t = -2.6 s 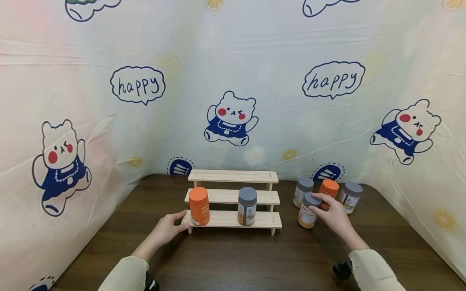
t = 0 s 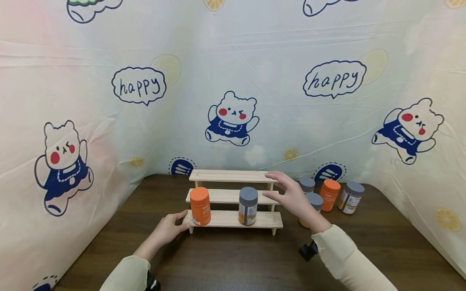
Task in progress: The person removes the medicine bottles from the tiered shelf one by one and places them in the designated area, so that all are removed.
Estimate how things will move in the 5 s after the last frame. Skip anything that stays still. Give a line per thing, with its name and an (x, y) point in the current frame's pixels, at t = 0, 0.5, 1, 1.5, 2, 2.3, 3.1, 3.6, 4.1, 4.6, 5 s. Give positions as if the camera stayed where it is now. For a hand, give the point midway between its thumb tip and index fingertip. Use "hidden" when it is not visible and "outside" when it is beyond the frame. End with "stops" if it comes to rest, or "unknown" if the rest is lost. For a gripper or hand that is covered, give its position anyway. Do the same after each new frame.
gray-lidded medicine bottle with dark-striped label: (248, 206) (248, 206) (247, 207) (248, 206) (248, 206) (252, 204) (286, 185) (316, 182) (342, 190) (341, 206) (337, 213)
right hand: (257, 184) (245, 194) (240, 198) (240, 198) (241, 198) (247, 195) (283, 176) (315, 172) (341, 179) (339, 194) (334, 201)

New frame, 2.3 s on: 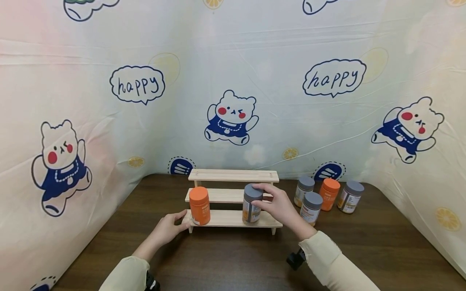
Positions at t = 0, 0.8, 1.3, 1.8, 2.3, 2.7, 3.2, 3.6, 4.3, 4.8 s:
gray-lidded medicine bottle with dark-striped label: (252, 204) (286, 185) (316, 181) (342, 189) (340, 205) (337, 212) stops
right hand: (246, 194) (283, 176) (315, 172) (341, 178) (338, 194) (333, 201) (333, 203) (333, 203) (326, 183) (288, 176)

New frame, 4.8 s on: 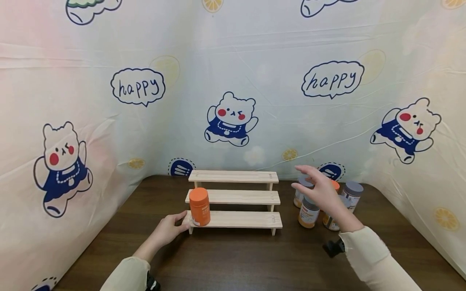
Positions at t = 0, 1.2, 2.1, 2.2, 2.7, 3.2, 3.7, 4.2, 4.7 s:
orange medicine bottle: (200, 207) (200, 207) (200, 207) (200, 207) (201, 207) (204, 208) (222, 202) (248, 188) (281, 178)
right hand: (287, 177) (210, 184) (190, 197) (190, 198) (190, 198) (195, 199) (215, 190) (244, 177) (281, 167)

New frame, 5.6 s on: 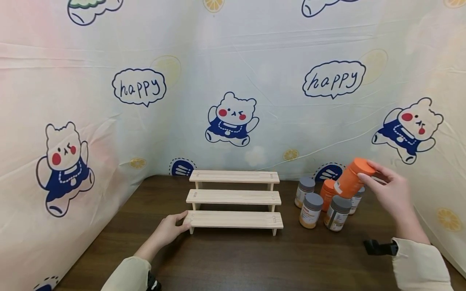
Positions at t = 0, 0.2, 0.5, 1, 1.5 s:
orange medicine bottle: (353, 179) (367, 182) (374, 191) (369, 209) hidden
right hand: (359, 167) (374, 173) (379, 182) (370, 199) unknown

